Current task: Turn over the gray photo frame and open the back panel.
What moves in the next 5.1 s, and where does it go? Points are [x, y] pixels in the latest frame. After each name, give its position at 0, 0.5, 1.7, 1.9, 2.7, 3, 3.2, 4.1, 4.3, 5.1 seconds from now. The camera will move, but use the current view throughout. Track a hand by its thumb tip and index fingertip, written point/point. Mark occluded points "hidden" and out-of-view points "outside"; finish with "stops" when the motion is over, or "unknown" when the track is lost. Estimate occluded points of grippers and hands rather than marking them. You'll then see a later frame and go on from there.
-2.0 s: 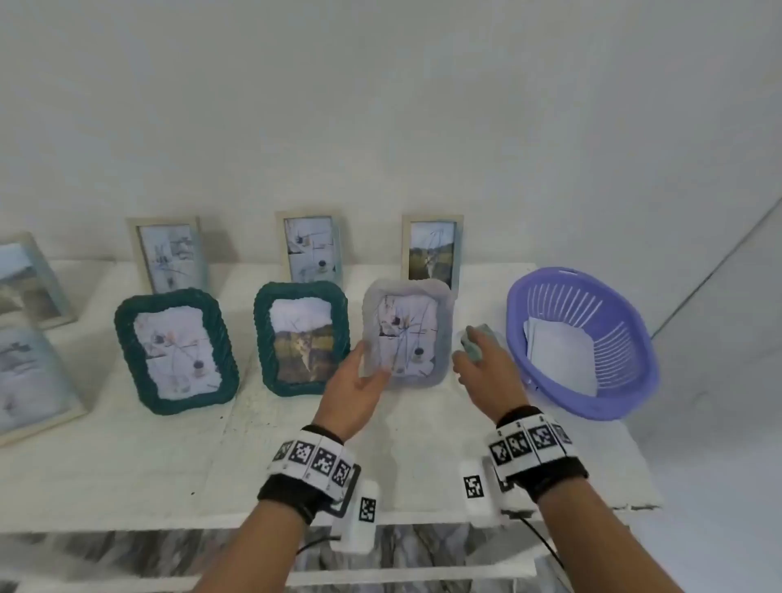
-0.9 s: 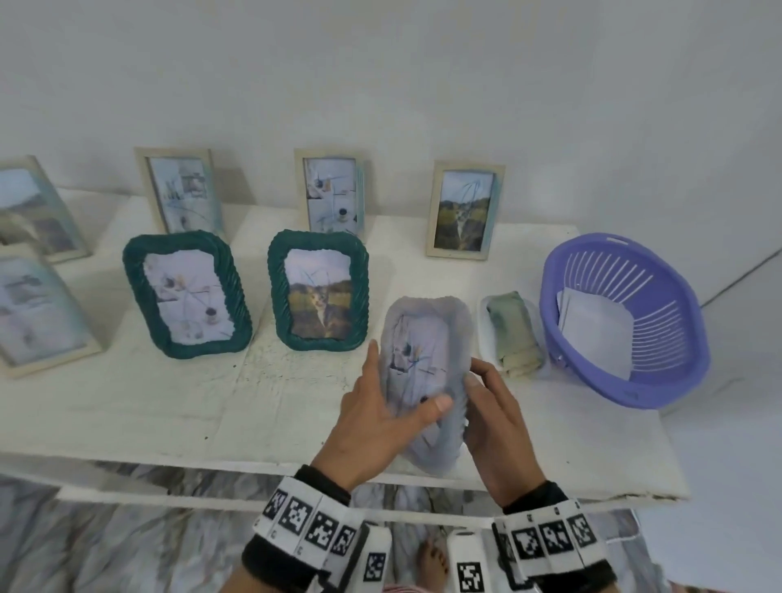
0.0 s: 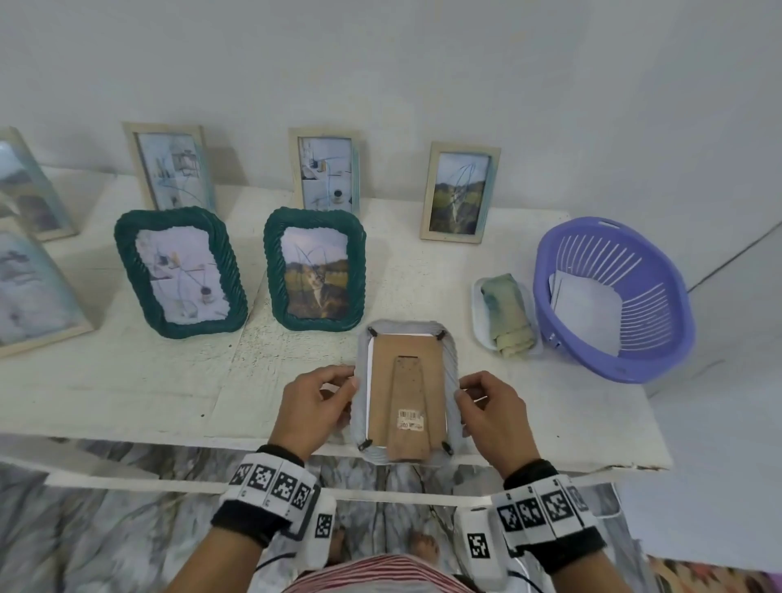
brown cardboard back panel: [407, 394] [404, 403] [405, 402] [403, 402] [405, 401] [405, 400] [404, 400] [403, 393] [408, 389] [495, 410]
left hand: [355, 380]/[359, 372] [388, 388]/[366, 351] [393, 379]/[374, 343] [388, 384]/[366, 342] [396, 410]/[358, 343] [396, 411]/[358, 344] [394, 412]/[359, 345] [360, 429]/[365, 382] stops
right hand: [459, 391]/[458, 390] [448, 369]/[441, 341] [413, 396]/[419, 362] [413, 396]/[420, 361] [459, 442]/[437, 451] [455, 435]/[438, 431] [443, 434]/[416, 412] [380, 418]/[420, 402] [392, 410]/[428, 399] [475, 425]/[507, 412]

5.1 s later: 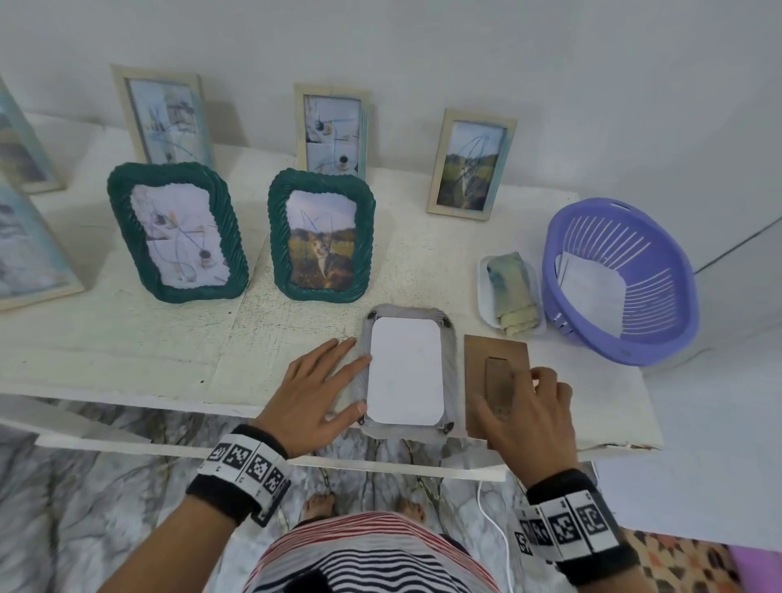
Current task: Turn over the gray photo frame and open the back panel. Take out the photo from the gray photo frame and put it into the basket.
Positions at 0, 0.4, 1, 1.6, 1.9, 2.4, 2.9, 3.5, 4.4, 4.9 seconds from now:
still-life collage photo: [406, 370] [397, 368] [400, 350] [518, 329] [547, 312] [553, 300] [613, 335] [601, 358] [579, 364] [579, 364]
purple plastic basket: [620, 281] [620, 281] [620, 281] [620, 281] [620, 281] [620, 281] [649, 254] [633, 272] [621, 279] [623, 279]
left hand: [364, 402]/[369, 355] [364, 401]/[369, 355] [372, 407]/[363, 344] [377, 400]/[371, 341] [463, 354]/[458, 323] [477, 328]/[476, 294] [552, 350]/[557, 332] [556, 338]/[542, 333] [561, 282]/[553, 279] [560, 290]/[556, 291]
right hand: [478, 401]/[509, 389] [393, 426]/[406, 399] [416, 400]/[413, 398] [536, 360]/[536, 351] [554, 365]/[556, 348] [591, 356]/[605, 329] [658, 309]/[652, 291] [631, 347]/[619, 330] [637, 241]/[634, 225] [584, 282]/[590, 259]

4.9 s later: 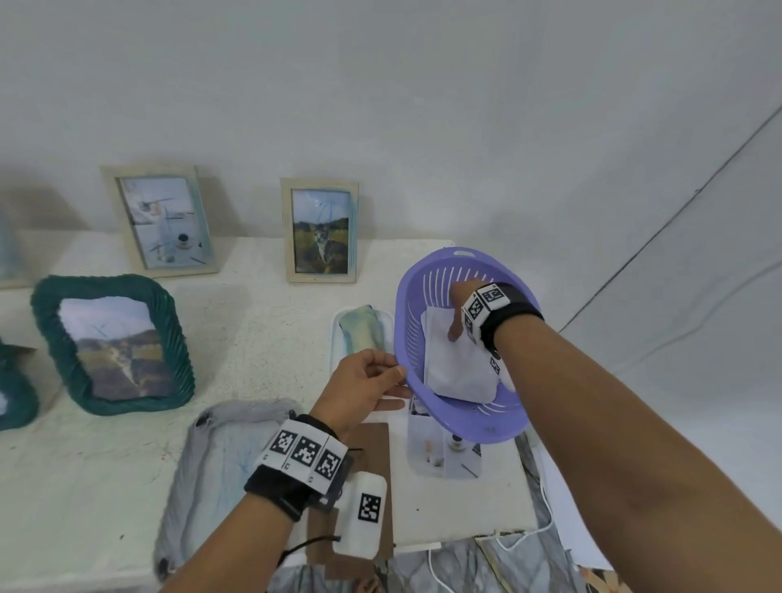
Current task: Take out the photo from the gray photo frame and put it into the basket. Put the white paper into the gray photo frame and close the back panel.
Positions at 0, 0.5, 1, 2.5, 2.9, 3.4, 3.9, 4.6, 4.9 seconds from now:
brown cardboard back panel: [360, 471] [360, 471] [360, 471] [360, 471] [360, 471] [360, 471] [354, 485] [311, 475] [242, 487]
white-backed paper with cat photo: [462, 356] [458, 349] [448, 275] [233, 480] [235, 488] [238, 489] [239, 489] [239, 489] hidden
left hand: [402, 367]/[402, 366] [400, 367]/[399, 366] [363, 323]/[364, 309] [196, 482]/[194, 456] [198, 487]/[195, 447] [199, 489]/[200, 450] [182, 484]/[188, 452] [175, 490]/[182, 460] [178, 491]/[187, 459]
right hand: [456, 338]/[461, 312] [451, 308]/[450, 278] [464, 228]/[444, 221] [271, 477]/[274, 457] [273, 481]/[278, 499] [269, 481]/[277, 488] [320, 474]/[357, 464] [275, 476]/[322, 465] [204, 485]/[258, 461]

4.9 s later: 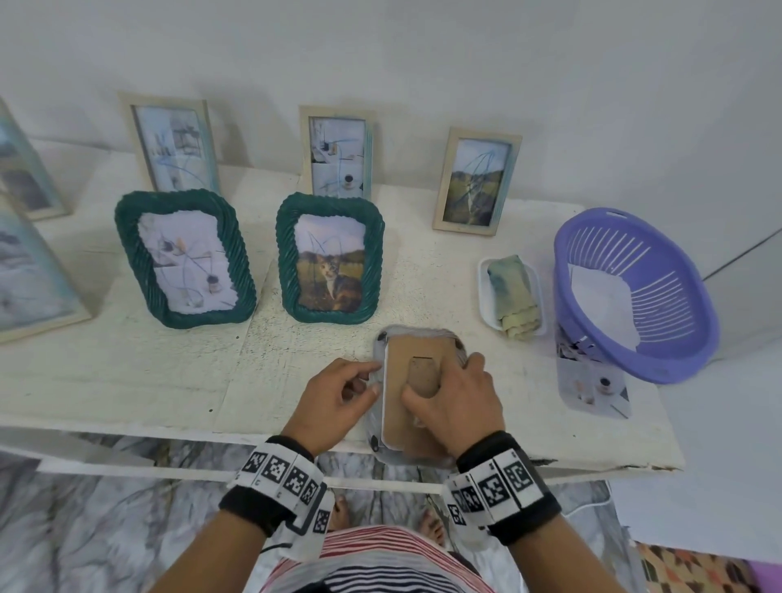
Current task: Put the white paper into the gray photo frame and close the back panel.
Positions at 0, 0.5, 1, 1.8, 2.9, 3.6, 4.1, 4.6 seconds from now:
left hand: [378, 387]/[381, 363] [384, 391]/[387, 366] [409, 410]/[412, 373] [420, 426]/[416, 387] stops
right hand: [406, 383]/[440, 374] [402, 387]/[438, 371] [420, 380]/[437, 387] [467, 472]/[456, 455] [461, 452]/[466, 452] [461, 450]/[467, 450] [464, 444]/[469, 448] [459, 452]/[461, 456]

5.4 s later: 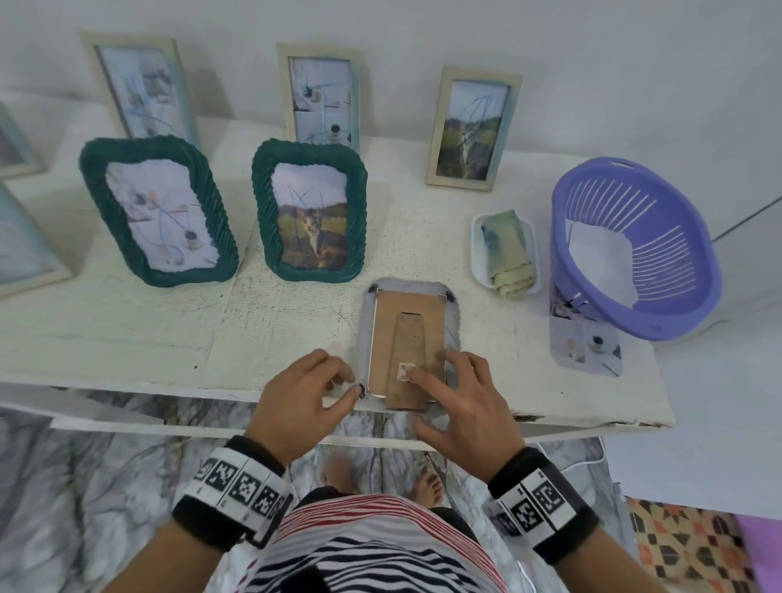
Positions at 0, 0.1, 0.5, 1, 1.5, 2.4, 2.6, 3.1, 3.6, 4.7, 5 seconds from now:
gray photo frame: [407, 346] [408, 345] [409, 343] [409, 343] [408, 342] [412, 343] [411, 341] [406, 342] [407, 342] [433, 322] [423, 337]
white-backed paper with cat photo: hidden hidden hidden hidden hidden hidden hidden hidden hidden [431, 318] [423, 335]
left hand: [357, 388]/[351, 384] [360, 395]/[353, 389] [363, 390]/[358, 386] [361, 391]/[369, 385] [366, 372]/[366, 365] [406, 348]/[405, 326] [401, 340]/[403, 319] [396, 314]/[375, 287] [399, 309]/[384, 288] [404, 307]/[401, 292] [390, 346]/[387, 314]
right hand: [415, 421]/[414, 380] [414, 417]/[413, 377] [415, 413]/[414, 378] [413, 413]/[415, 377] [412, 404]/[415, 361] [445, 313]/[442, 293] [434, 319]/[442, 284] [422, 343]/[427, 304] [422, 343]/[427, 304] [470, 300]/[458, 296] [460, 331]/[465, 335]

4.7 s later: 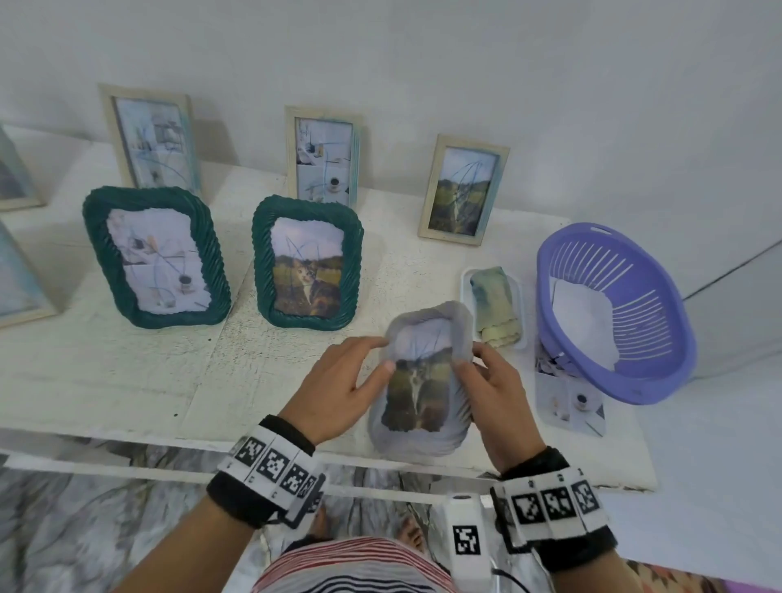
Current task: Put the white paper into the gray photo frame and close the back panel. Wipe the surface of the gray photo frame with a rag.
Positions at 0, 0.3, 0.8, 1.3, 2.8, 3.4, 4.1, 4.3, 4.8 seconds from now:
gray photo frame: [422, 379] [410, 391] stops
white-backed paper with cat photo: [419, 375] [410, 389] stops
greenish rag: [495, 307] [495, 307] [489, 295] [475, 291] [400, 352] [398, 399] [424, 357] [414, 381] [419, 367]
left hand: [393, 364]/[390, 345] [377, 400]/[376, 365] [383, 464]/[374, 364] [385, 455]/[376, 363] stops
right hand: [458, 358]/[446, 353] [447, 386]/[452, 389] [479, 306]/[491, 283] [476, 304]/[477, 278] [413, 366]/[400, 354] [397, 420]/[396, 409] [434, 362]/[427, 357] [418, 383]/[410, 384] [427, 379]/[415, 369]

